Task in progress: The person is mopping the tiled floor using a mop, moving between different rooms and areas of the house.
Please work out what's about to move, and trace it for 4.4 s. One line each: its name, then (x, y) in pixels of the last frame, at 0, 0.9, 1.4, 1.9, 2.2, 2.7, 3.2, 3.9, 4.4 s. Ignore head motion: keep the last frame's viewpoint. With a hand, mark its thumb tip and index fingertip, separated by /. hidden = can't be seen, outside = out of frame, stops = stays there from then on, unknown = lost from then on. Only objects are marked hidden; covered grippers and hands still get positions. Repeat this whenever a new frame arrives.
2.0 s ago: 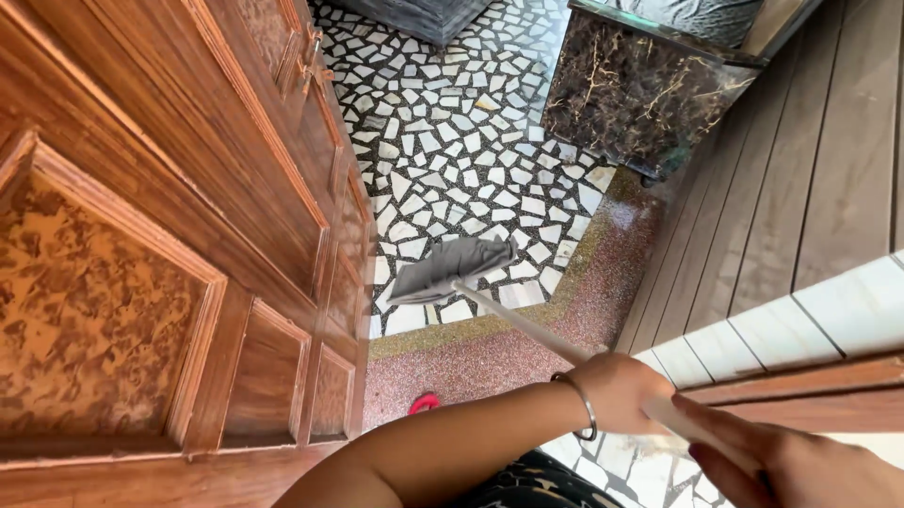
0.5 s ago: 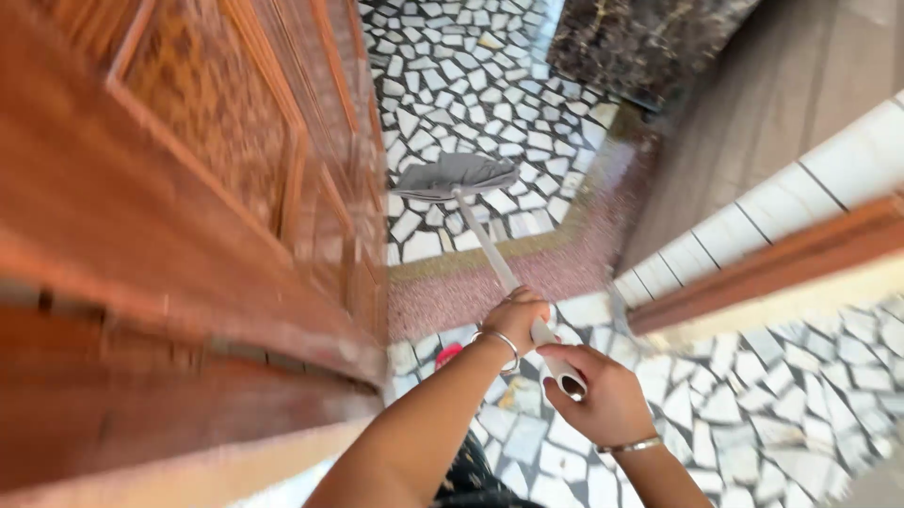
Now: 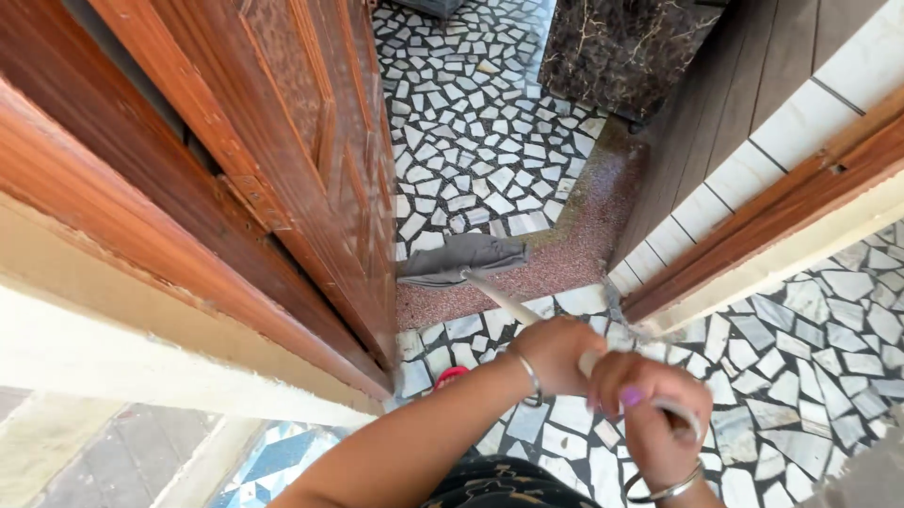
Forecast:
white-handled mop with grey cloth: (511, 306) (444, 152) (451, 172) (499, 301) (516, 313) (517, 185) (525, 110) (531, 290) (548, 254)
left hand: (599, 390)/(589, 370) (468, 224)/(472, 217) (492, 255)/(488, 243) (586, 389)/(570, 366) (597, 399)/(584, 376) (546, 268)/(540, 263) (538, 175)/(540, 172) (579, 389)/(562, 371) (573, 342)/(563, 332)
right hand: (625, 390)/(630, 414) (450, 220)/(451, 211) (475, 249)/(474, 243) (585, 382)/(570, 379) (598, 388)/(585, 382) (532, 253)/(529, 256) (526, 143)/(526, 140) (575, 374)/(567, 365) (562, 326)/(558, 333)

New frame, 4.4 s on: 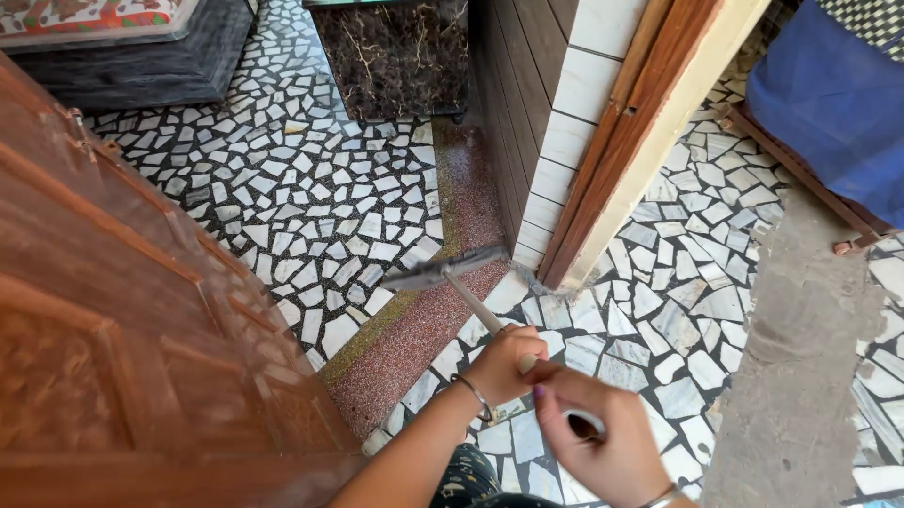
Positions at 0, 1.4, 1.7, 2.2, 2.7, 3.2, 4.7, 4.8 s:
white-handled mop with grey cloth: (480, 310) (509, 401) (546, 501) (497, 391) (417, 355) outside (541, 441) (536, 408)
left hand: (548, 373)/(534, 369) (591, 477)/(577, 466) outside (598, 469)/(586, 472) (479, 432)/(472, 430) outside outside (627, 494)/(625, 501)
right hand: (539, 395)/(538, 400) outside outside outside (443, 498)/(438, 502) outside outside outside

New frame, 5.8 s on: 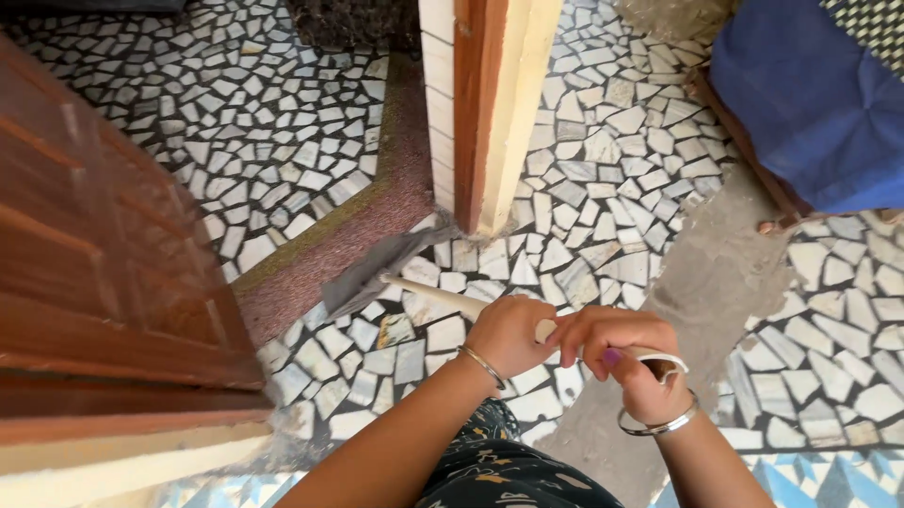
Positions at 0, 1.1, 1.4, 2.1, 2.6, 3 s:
white-handled mop with grey cloth: (452, 301) (429, 189) (510, 199) (402, 230) (464, 234) (513, 201)
left hand: (557, 337)/(547, 331) (503, 212)/(494, 211) (588, 162)/(578, 170) (458, 196)/(448, 195) (534, 202)/(521, 199) (600, 161)/(586, 165)
right hand: (611, 366)/(611, 374) (551, 183)/(534, 181) (649, 109)/(628, 119) (492, 140)/(504, 149) (570, 163)/(567, 171) (645, 114)/(667, 120)

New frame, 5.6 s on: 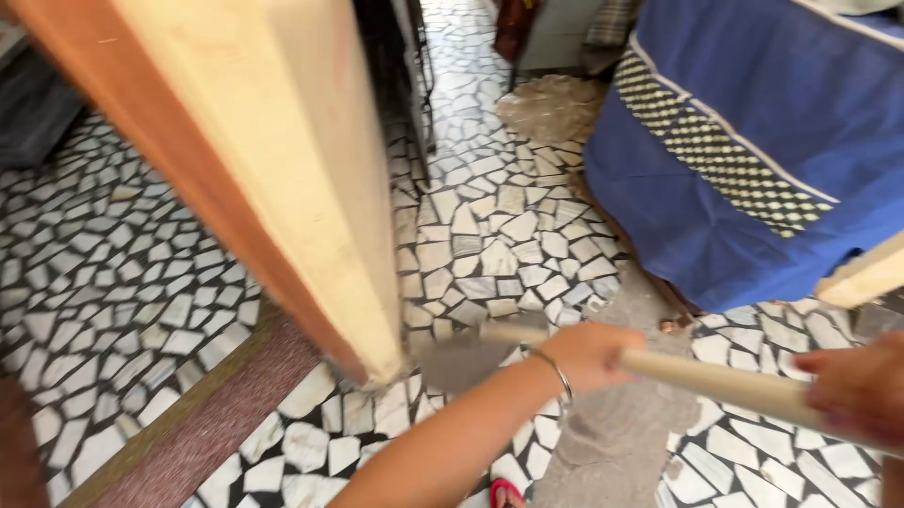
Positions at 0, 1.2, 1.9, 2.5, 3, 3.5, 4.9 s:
white-handled mop with grey cloth: (525, 337) (542, 164) (524, 122) (587, 158) (563, 131) (487, 103) (555, 163)
left hand: (641, 380)/(631, 361) (568, 226)/(574, 214) (543, 186)/(547, 165) (653, 201)/(647, 195) (624, 170)/(619, 166) (513, 149)/(518, 147) (602, 222)/(591, 223)
right hand: (858, 369)/(844, 408) (603, 206)/(597, 222) (548, 155)/(543, 154) (654, 155)/(644, 161) (629, 132)/(619, 140) (505, 120)/(503, 119) (596, 193)/(602, 208)

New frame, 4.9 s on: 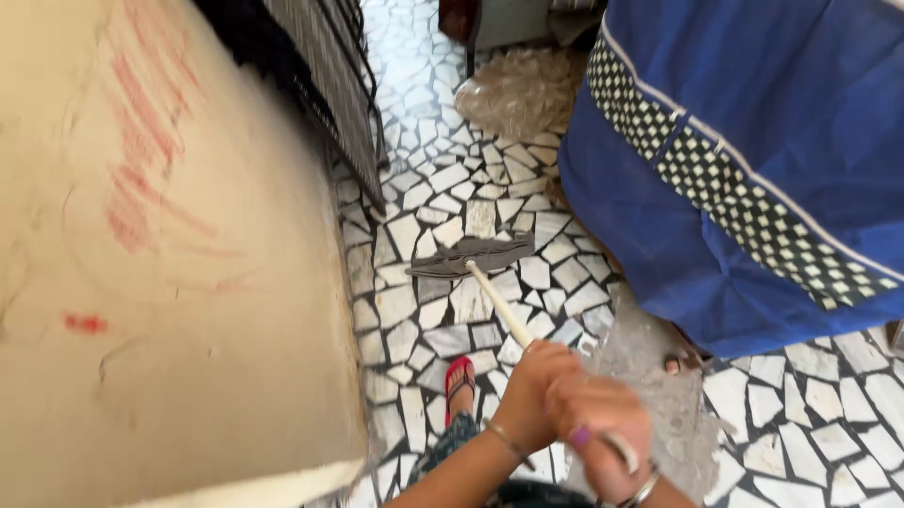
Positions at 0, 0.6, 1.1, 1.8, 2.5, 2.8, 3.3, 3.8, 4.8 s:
white-handled mop with grey cloth: (504, 310) (458, 144) (477, 157) (605, 341) (523, 248) (497, 239) (488, 375) outside (544, 273)
left hand: (585, 389)/(569, 388) (502, 222)/(497, 219) (509, 243)/(513, 238) (737, 444)/(723, 409) (574, 348)/(568, 345) (527, 323)/(528, 323) (548, 489)/(542, 479) outside (543, 372)/(551, 367)
right hand: (568, 423)/(582, 437) (470, 195)/(475, 209) (493, 228)/(494, 231) (770, 433)/(751, 448) (563, 351)/(561, 360) (497, 324)/(502, 334) outside outside (517, 379)/(515, 381)

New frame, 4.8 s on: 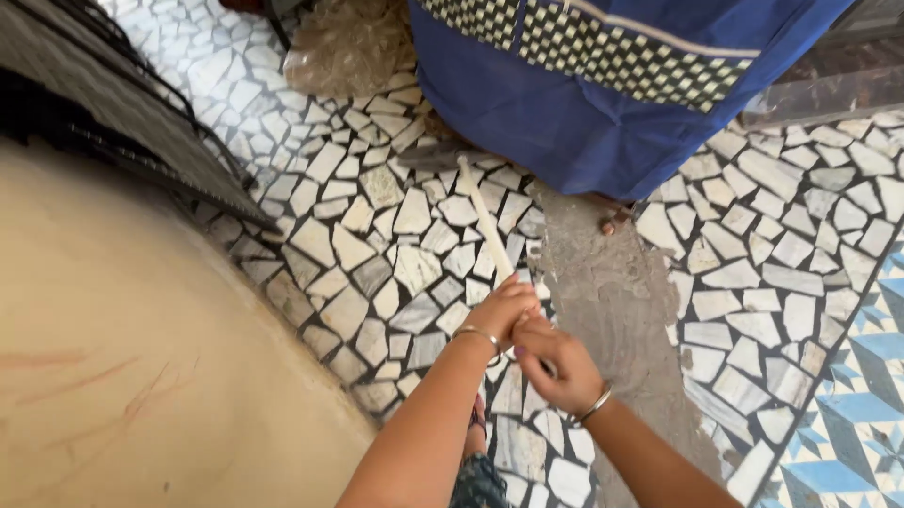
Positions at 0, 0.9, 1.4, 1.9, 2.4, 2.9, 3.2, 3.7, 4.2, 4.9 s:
white-handled mop with grey cloth: (487, 229) outside (595, 452) (505, 255) (508, 272) (695, 447) (723, 465) (453, 332) (383, 333) outside
left hand: (528, 322)/(533, 313) outside (705, 505)/(711, 503) (592, 341)/(595, 334) (582, 348)/(587, 344) (874, 485)/(856, 462) outside (571, 373)/(578, 358) (483, 372)/(490, 362) outside
right hand: (521, 353)/(520, 356) outside outside (622, 373)/(600, 344) (620, 386)/(599, 355) outside outside (611, 408)/(583, 388) (516, 404)/(488, 381) outside

